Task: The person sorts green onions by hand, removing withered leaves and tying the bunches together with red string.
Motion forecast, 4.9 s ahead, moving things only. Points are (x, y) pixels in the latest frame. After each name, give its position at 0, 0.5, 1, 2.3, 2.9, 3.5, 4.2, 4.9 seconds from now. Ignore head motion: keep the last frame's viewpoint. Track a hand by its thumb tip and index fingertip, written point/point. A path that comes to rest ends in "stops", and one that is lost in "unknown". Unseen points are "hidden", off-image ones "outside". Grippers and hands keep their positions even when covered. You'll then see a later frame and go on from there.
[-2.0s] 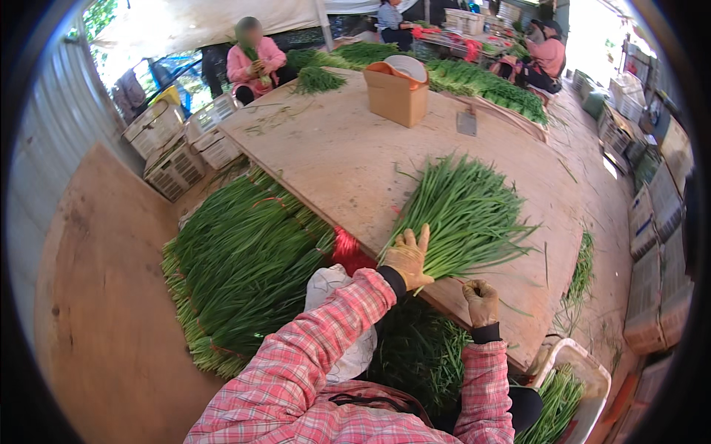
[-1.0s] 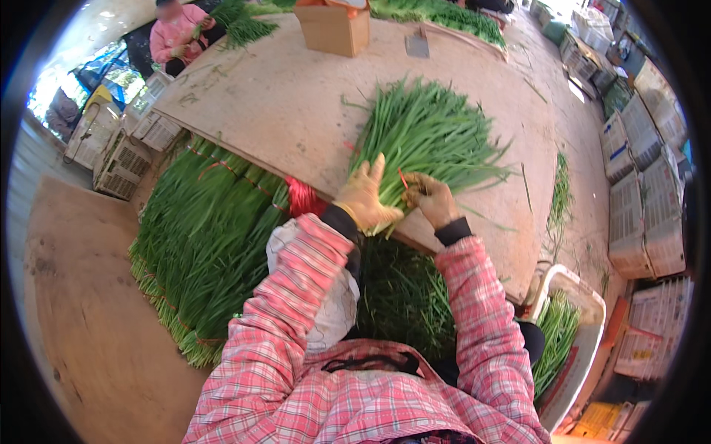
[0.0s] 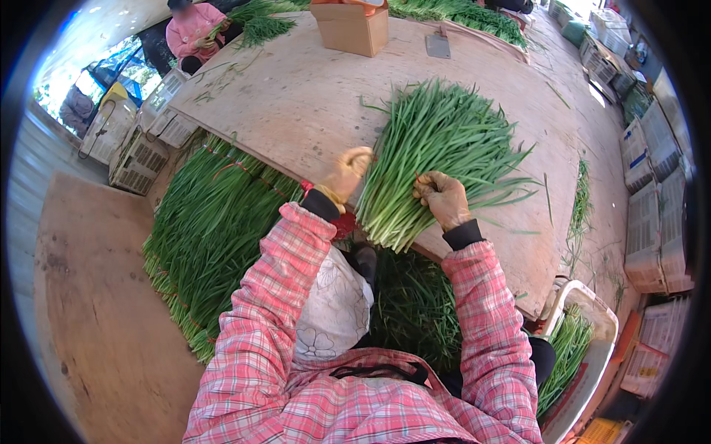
bunch of green onions: (433, 155) (433, 155) (433, 155) (433, 155) (433, 155) (433, 155) (444, 150) (452, 159)
piece of red string: hidden hidden hidden hidden (414, 181) (413, 181) (409, 151) (434, 238)
left hand: (373, 165)/(376, 160) (376, 177)/(385, 170) (364, 159)/(366, 148) (370, 159)/(371, 153) (366, 156)/(367, 157) (353, 143)/(357, 149) (406, 222)/(386, 171) (400, 211)/(385, 171)
right hand: (419, 185)/(416, 182) (419, 187)/(417, 185) (419, 190)/(416, 184) (418, 188)/(415, 184) (416, 185)/(412, 182) (416, 185)/(412, 181) (405, 164)/(402, 164) (441, 251)/(438, 250)

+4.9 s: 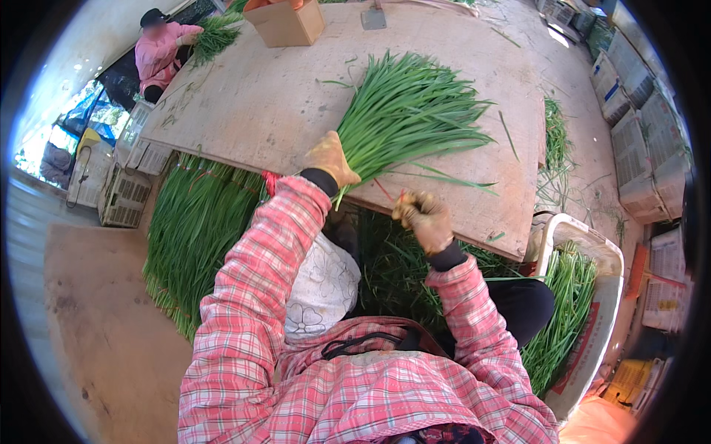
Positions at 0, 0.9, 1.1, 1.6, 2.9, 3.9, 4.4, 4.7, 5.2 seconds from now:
bunch of green onions: (398, 117) (407, 126) (405, 125) (404, 122) (406, 123) (406, 123) (406, 123) (406, 122) (406, 129)
piece of red string: (387, 192) (344, 150) (343, 147) (348, 148) (349, 145) (353, 147) (353, 145) (351, 149) hidden
left hand: (356, 176)/(333, 142) (345, 162)/(350, 149) (341, 152)/(346, 147) (352, 145)/(349, 146) (353, 143)/(345, 144) (352, 148)/(353, 139) (350, 145)/(349, 140) (347, 148)/(350, 137) (348, 147)/(353, 146)
right hand: (397, 203)/(394, 203) (342, 143)/(344, 144) (345, 143)/(347, 145) (348, 148)/(350, 147) (351, 148)/(356, 151) stops

